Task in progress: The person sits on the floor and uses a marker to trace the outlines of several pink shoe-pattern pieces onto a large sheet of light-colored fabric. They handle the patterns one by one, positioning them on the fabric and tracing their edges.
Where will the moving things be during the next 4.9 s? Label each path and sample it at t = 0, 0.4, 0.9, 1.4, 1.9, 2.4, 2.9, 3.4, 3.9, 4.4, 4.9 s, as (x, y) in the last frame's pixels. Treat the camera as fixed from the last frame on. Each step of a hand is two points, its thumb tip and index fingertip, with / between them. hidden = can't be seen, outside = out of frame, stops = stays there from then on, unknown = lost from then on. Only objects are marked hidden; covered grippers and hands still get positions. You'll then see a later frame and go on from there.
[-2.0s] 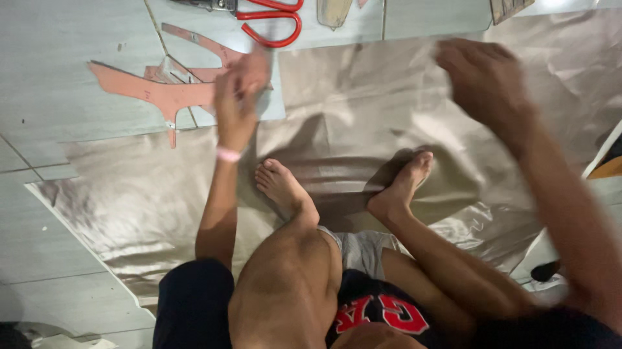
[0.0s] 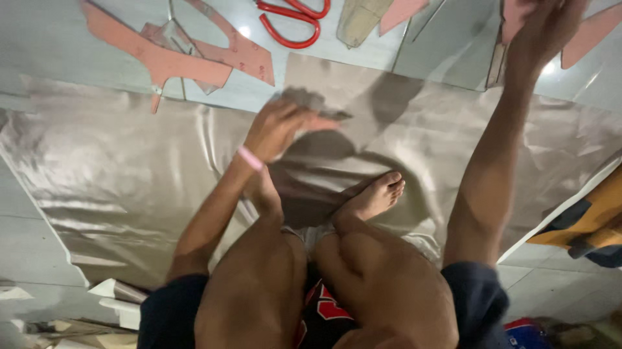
small pink triangular pattern piece: (319, 121) (308, 99) (311, 85) (312, 83) (313, 81) (311, 83) (311, 82) (316, 81) (311, 75) (303, 82) (311, 84)
left hand: (297, 123)/(313, 107) (290, 115)/(294, 91) (279, 100)/(281, 83) (270, 99)/(287, 85) (270, 99)/(288, 83) (269, 99)/(288, 81) (268, 99)/(287, 81) (310, 98)/(307, 77) (304, 96)/(316, 84) (297, 102)/(315, 83) (305, 99)/(305, 91)
right hand: (546, 2)/outside (415, 108)/(416, 105) (319, 124)/(319, 101) (315, 120)/(319, 95) (315, 118)/(320, 95) (317, 118)/(317, 97) (316, 119)/(317, 95) (359, 96)/(357, 85) (293, 108)/(286, 105) (294, 86)/(294, 75) (358, 108)/(347, 103)

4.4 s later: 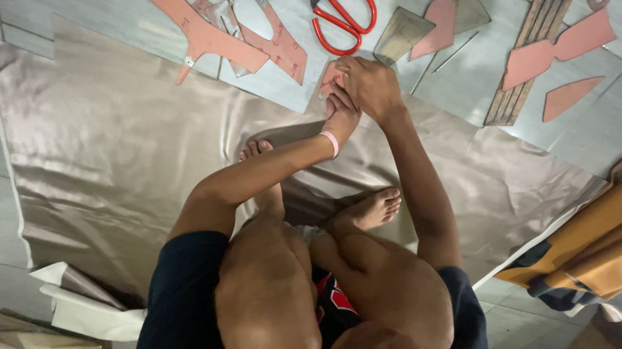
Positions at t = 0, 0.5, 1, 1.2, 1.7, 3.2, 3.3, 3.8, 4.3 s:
small pink triangular pattern piece: (334, 78) (345, 80) (349, 79) (348, 81) (326, 94) (395, 104) (394, 104) (388, 101) (383, 97)
thin silver marking pen: hidden (384, 94) (324, 102) (380, 85) hidden hidden hidden hidden (361, 108)
left hand: (325, 96)/(345, 80) (337, 93)/(338, 86) (331, 87)/(333, 82) (329, 82)/(333, 75) (339, 118)/(335, 117) (365, 130)/(371, 123) (370, 128)/(378, 118) (391, 160)/(386, 113) (386, 163)/(380, 124)
right hand: (338, 76)/(341, 66) (393, 107)/(385, 101) (339, 117)/(333, 112) (388, 93)/(380, 90) (426, 140)/(425, 136) (382, 120)/(414, 100) (382, 120)/(413, 100) (429, 111)/(434, 98) (369, 115)/(363, 109)

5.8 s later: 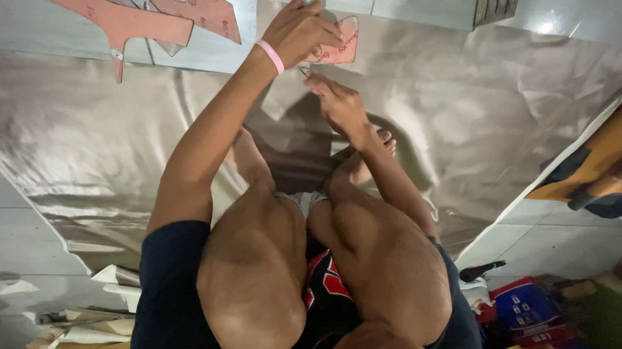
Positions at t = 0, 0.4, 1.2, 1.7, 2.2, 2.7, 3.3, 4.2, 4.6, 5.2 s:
small pink triangular pattern piece: (337, 43) (339, 41) (321, 43) (333, 36) (327, 44) (273, 44) (391, 59) (398, 42) (401, 37) (405, 32)
thin silver marking pen: (305, 74) (362, 60) (352, 65) (345, 68) (299, 68) (393, 80) hidden hidden hidden hidden
left hand: (319, 49)/(333, 44) (320, 52)/(333, 47) (331, 71)/(331, 51) (319, 51)/(327, 42) (314, 48)/(318, 44) (275, 31)/(270, 20) (322, 90)/(319, 66) (355, 42)/(354, 29) (377, 58)/(389, 28) (380, 58)/(386, 29)
right hand: (337, 87)/(323, 82) (375, 69)/(362, 60) (347, 38)/(338, 32) (355, 77)/(348, 73) (319, 81)/(307, 76) (413, 91)/(402, 85) (377, 81)/(407, 58) (382, 67)/(415, 44) (382, 64)/(416, 40) (398, 60)/(426, 38)

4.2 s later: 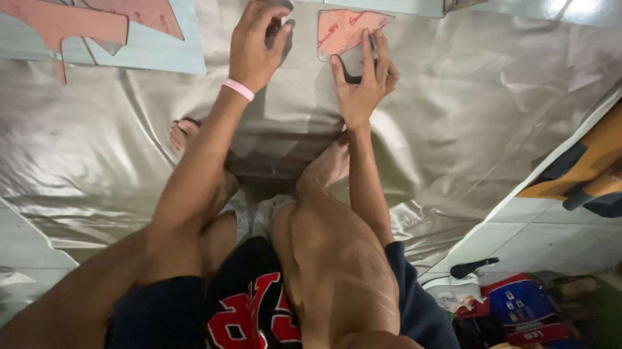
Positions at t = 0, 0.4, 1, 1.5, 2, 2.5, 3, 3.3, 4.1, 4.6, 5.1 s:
small pink triangular pattern piece: (347, 30) (348, 26) (356, 18) (348, 22) (324, 32) (339, 26) (334, 30) (330, 31) (333, 29) (277, 32) (390, 47)
thin silver marking pen: hidden hidden hidden hidden hidden hidden (308, 53) hidden hidden (412, 76) hidden
left hand: (292, 31)/(289, 15) (322, 50)/(329, 15) (334, 48)/(335, 14) (322, 50)/(335, 31) (315, 46)/(333, 30) (317, 29)/(322, 25) (310, 35)/(315, 26) (304, 33)/(314, 28) (304, 29)/(316, 21) (278, 28)/(272, 27) (338, 79)/(340, 67)
right hand: (333, 59)/(365, 33) (332, 56)/(365, 29) (349, 52)/(378, 26) (321, 62)/(316, 54) (330, 30)/(344, 26) (394, 42)/(383, 28) (321, 71)/(314, 63) (374, 40)/(365, 35) (397, 23)/(392, 26) (434, 77)/(423, 72) (375, 68)/(421, 44)

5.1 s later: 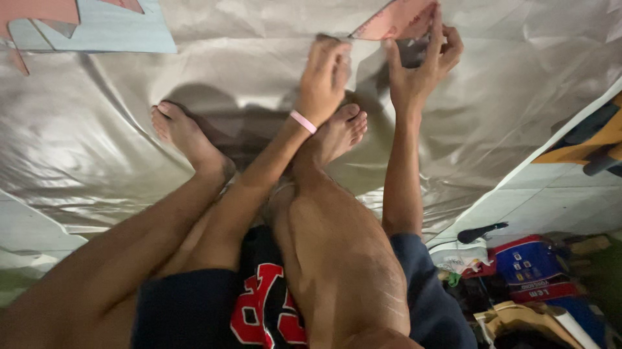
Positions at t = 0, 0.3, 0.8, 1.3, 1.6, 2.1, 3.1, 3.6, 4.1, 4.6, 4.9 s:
small pink triangular pattern piece: (400, 20) (384, 19) (377, 22) (394, 21) (365, 21) (368, 15) (386, 20) (396, 24) (448, 10) outside (509, 0)
thin silver marking pen: hidden hidden hidden hidden hidden hidden (345, 55) (436, 30) (476, 111) hidden hidden
left hand: (343, 60)/(345, 46) (289, 15)/(288, 5) (326, 16)/(322, 4) (382, 30)/(385, 15) (364, 37)/(380, 23) (359, 41)/(379, 28) unknown
right hand: (384, 46)/(437, 16) (372, 39)/(421, 10) (367, 40)/(415, 12) (379, 40)/(418, 15) (405, 39)/(404, 21) (369, 42)/(363, 33) (360, 76)/(348, 66) (455, 49)/(446, 41) (504, 121)/(491, 114) (468, 44)/(534, 13) (477, 37)/(553, 1)

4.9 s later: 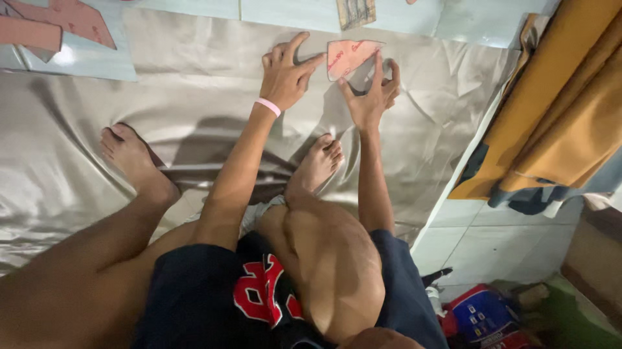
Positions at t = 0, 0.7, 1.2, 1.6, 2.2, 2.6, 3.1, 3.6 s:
small pink triangular pattern piece: (349, 56) (349, 53) (349, 51) (342, 54) (342, 52) (328, 58) (324, 55) (320, 59)
left hand: (308, 71)/(324, 57) (307, 71)/(325, 55) (307, 74)/(324, 54) (335, 76)/(340, 54) (331, 78)/(341, 64) (327, 74)/(337, 62) (337, 84)/(336, 66) (332, 85)/(328, 69)
right hand: (339, 84)/(380, 56) (335, 81)/(377, 52) (335, 79)/(377, 50) (381, 66)/(404, 51) (330, 84)/(324, 77) (326, 65)/(327, 48) (338, 58)/(335, 52) (338, 55)/(333, 49)

